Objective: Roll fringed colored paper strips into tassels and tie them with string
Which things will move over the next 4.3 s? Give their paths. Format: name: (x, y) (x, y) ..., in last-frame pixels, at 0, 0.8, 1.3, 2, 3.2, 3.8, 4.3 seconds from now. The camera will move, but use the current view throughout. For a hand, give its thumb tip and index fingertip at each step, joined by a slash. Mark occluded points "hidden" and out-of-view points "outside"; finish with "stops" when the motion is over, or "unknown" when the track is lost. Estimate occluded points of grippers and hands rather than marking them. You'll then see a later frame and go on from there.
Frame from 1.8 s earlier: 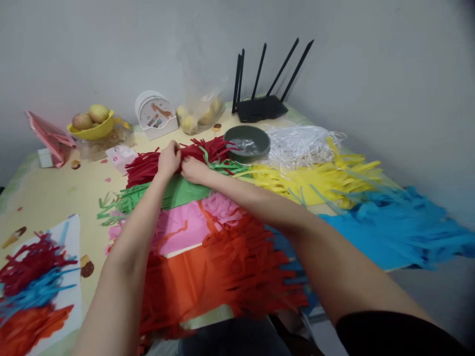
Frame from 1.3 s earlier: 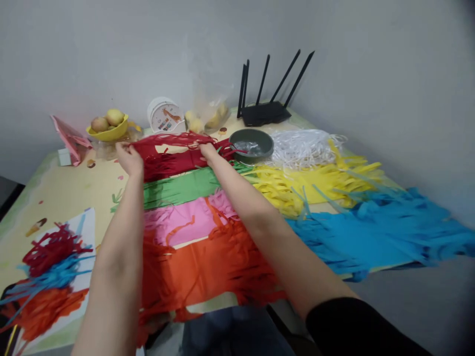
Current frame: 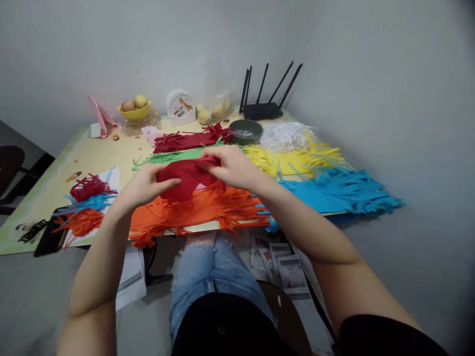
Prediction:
red fringed paper sheet: (186, 177) (197, 189) (194, 184) stops
left hand: (180, 179)/(177, 179) (161, 195)/(166, 201) (179, 195)/(175, 186) (173, 186)/(170, 182) (172, 188)/(172, 184) (176, 191)/(173, 186) (172, 193)/(175, 189)
right hand: (203, 166)/(197, 169) (218, 179)/(217, 187) (212, 181)/(214, 182) (218, 175)/(212, 175) (215, 178)/(207, 179) (213, 179)/(207, 176) (215, 184)/(207, 183)

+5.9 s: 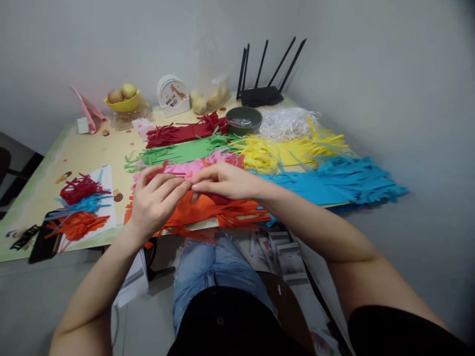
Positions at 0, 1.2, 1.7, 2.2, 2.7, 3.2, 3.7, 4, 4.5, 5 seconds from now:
red fringed paper sheet: (199, 189) (163, 174) (177, 168) (181, 166) (177, 183) (178, 189) (179, 188) (177, 194) (179, 186) (179, 186)
left hand: (182, 189)/(192, 188) (154, 133)/(154, 139) (179, 137)/(175, 142) (179, 139)/(177, 142) (174, 156)/(174, 159) (172, 164)/(173, 166) (171, 164)/(171, 168) (172, 164)/(174, 165) (170, 167)/(173, 168) (175, 169)/(169, 172)
right hand: (193, 190)/(190, 194) (236, 111)/(240, 108) (236, 118)/(240, 115) (182, 132)/(182, 134) (174, 148)/(176, 150) (171, 158)/(171, 160) (167, 164)/(171, 161) (169, 162)/(172, 159) (168, 164)/(173, 161) (169, 167)/(172, 168)

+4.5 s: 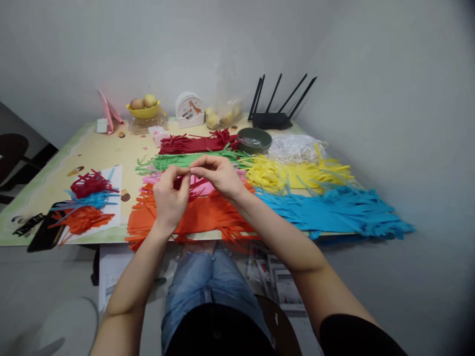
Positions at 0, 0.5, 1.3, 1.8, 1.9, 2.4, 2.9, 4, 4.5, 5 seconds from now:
red fringed paper sheet: (192, 192) (192, 192) (181, 204) (133, 182) (88, 173) (93, 182) stops
pink fringed paper sheet: (203, 185) (203, 185) (203, 185) (203, 185) (203, 185) (203, 185) (198, 181) (186, 179) (151, 165) (160, 173)
left hand: (188, 173)/(190, 175) (193, 175)/(186, 177) (174, 181)/(173, 180) (121, 163)/(119, 159) (89, 155)/(92, 153) (126, 174)/(122, 176) (198, 189)/(199, 190) (175, 172)/(175, 170) (135, 163)/(126, 171) unknown
right hand: (189, 170)/(191, 168) (189, 173)/(189, 175) (172, 169)/(172, 175) (182, 158)/(180, 156) (197, 178)/(195, 176) (208, 194)/(206, 193) (209, 187)/(206, 189) (190, 181)/(192, 178) unknown

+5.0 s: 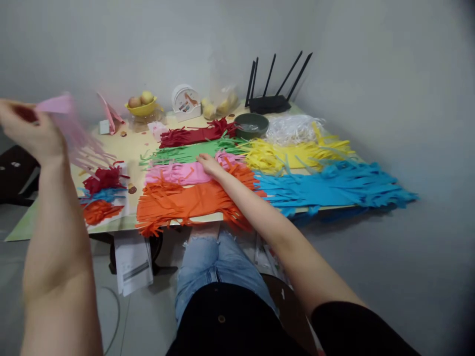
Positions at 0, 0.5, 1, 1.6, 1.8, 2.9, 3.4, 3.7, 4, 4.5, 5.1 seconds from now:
pink fringed paper sheet: (161, 165) (175, 173) (192, 166) stops
right hand: (196, 158)/(196, 155) (185, 161)/(179, 157) (209, 157)/(207, 153) (222, 157)/(213, 167) (226, 159)/(209, 163) (219, 164)/(211, 164) (211, 164)/(212, 169) (209, 164)/(210, 164) (211, 161)/(202, 160) (207, 164)/(202, 160) (209, 167)/(203, 166)

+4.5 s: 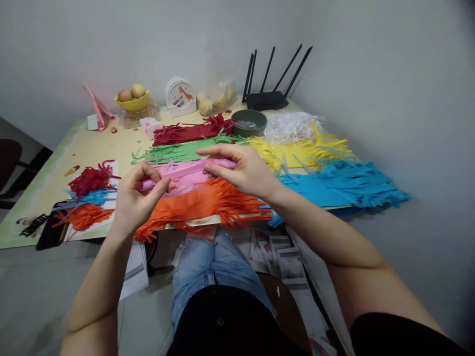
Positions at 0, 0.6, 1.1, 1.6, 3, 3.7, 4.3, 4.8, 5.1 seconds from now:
pink fringed paper sheet: (187, 170) (187, 174) (189, 182) (199, 177) (181, 147) (186, 154) (184, 173) (177, 178) (180, 177)
left hand: (171, 180)/(163, 181) (168, 180)/(168, 175) (178, 188)/(179, 187) (185, 182)/(189, 185) (170, 127)/(166, 133) (188, 141)/(186, 142) (182, 163)/(183, 165) (176, 167)/(176, 169) (179, 168)/(177, 168)
right hand: (203, 168)/(197, 163) (205, 172)/(198, 170) (213, 182)/(201, 188) (204, 186)/(193, 179) (239, 101)/(240, 100) (206, 129)/(205, 127) (184, 161)/(184, 162) (175, 168)/(177, 167) (175, 165)/(179, 166)

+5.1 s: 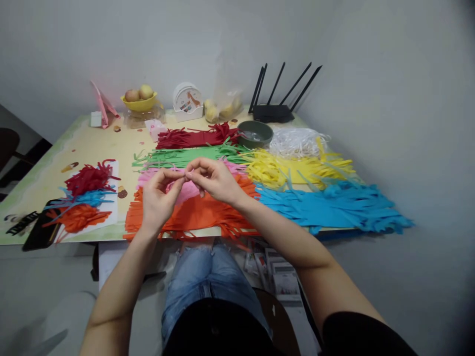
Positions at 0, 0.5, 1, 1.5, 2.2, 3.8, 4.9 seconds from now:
pink fringed paper sheet: (187, 188) (188, 189) (187, 192) (106, 170) (102, 166) stops
pink fringed paper sheet: hidden hidden (210, 178) (210, 178) (197, 177) (104, 162) (197, 172)
left hand: (187, 179)/(184, 178) (186, 180)/(181, 181) (182, 182)/(176, 179) (104, 150)/(105, 146) (193, 184)/(195, 182) (77, 142)/(78, 142) (184, 169)/(180, 168)
right hand: (183, 176)/(186, 175) (183, 180)/(184, 180) (181, 170)/(180, 175) (186, 159)/(185, 162) (205, 185)/(203, 186) unknown

